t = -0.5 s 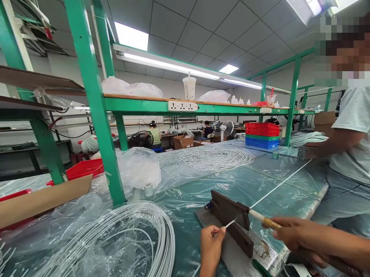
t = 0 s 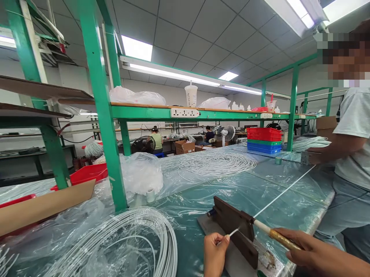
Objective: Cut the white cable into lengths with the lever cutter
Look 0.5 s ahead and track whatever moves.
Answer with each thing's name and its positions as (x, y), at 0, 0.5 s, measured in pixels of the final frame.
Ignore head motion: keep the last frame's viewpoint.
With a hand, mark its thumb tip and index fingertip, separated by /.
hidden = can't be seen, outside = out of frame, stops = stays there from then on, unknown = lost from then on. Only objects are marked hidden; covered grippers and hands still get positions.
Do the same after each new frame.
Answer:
white cable: (230, 235) (208, 221)
left hand: (228, 232)/(224, 246) (211, 222)/(215, 231)

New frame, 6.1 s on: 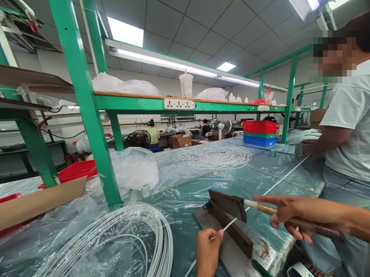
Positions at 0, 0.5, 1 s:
white cable: (225, 228) (226, 229) (211, 220)
cutter lever with blade and wooden handle: (247, 203) (254, 217) hidden
left hand: (222, 229)/(219, 243) (221, 230)/(219, 245) (210, 223)/(212, 234)
right hand: (275, 220)/(255, 202) (290, 264)/(272, 244) unknown

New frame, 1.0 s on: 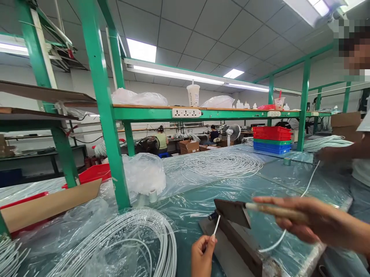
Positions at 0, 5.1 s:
white cable: (216, 230) (228, 239)
left hand: (215, 233)/(217, 245) (225, 237)/(224, 255)

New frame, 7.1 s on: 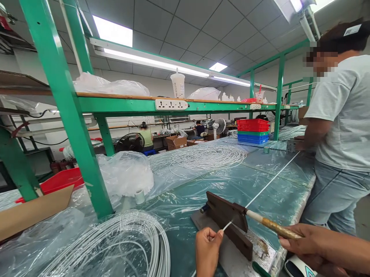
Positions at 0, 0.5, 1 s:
white cable: (224, 229) (223, 228) (210, 222)
cutter lever with blade and wooden handle: (250, 214) (239, 198) (227, 181)
left hand: (221, 229)/(215, 243) (221, 230)/(216, 242) (210, 226)/(213, 236)

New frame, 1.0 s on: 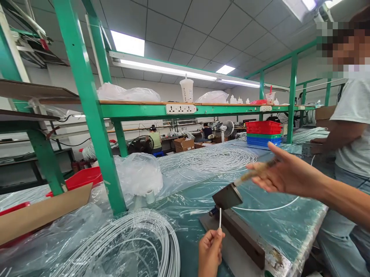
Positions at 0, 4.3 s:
white cable: (220, 223) (236, 238)
cutter lever with blade and wooden handle: (237, 183) (207, 174)
left hand: (221, 227)/(223, 238) (236, 236)/(229, 254)
right hand: (264, 148)/(245, 165) (209, 162)/(206, 165)

